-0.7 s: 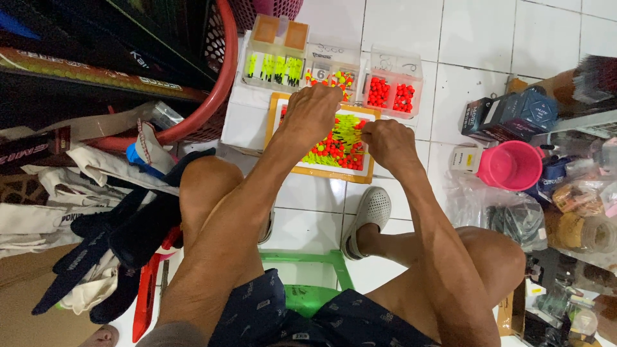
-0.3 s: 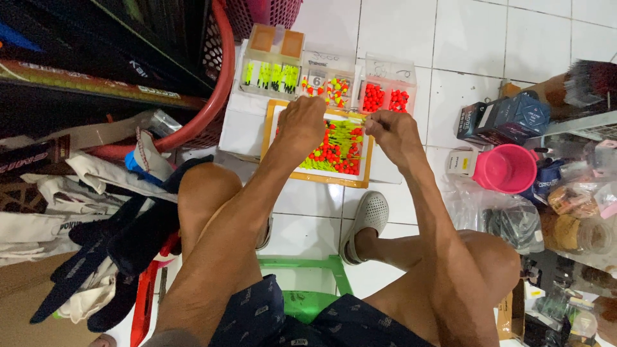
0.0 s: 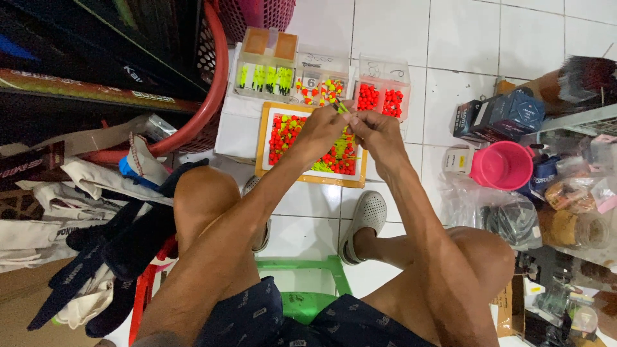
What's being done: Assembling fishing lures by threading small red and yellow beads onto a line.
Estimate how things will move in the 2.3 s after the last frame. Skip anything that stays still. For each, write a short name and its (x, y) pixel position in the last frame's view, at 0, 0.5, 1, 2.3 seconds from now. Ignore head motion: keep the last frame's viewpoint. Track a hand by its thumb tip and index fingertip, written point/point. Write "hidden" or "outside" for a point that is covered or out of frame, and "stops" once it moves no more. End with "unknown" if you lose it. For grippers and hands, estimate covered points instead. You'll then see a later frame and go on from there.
thin yellow lure stick: (342, 109) (350, 114) (354, 119) (365, 116)
left hand: (347, 108)/(351, 107) (343, 109)/(350, 101) (346, 122)/(354, 118) (358, 115)/(359, 110)
right hand: (351, 119)/(345, 120) (355, 123)/(351, 123) (362, 117)/(358, 115) (377, 102)/(381, 93)

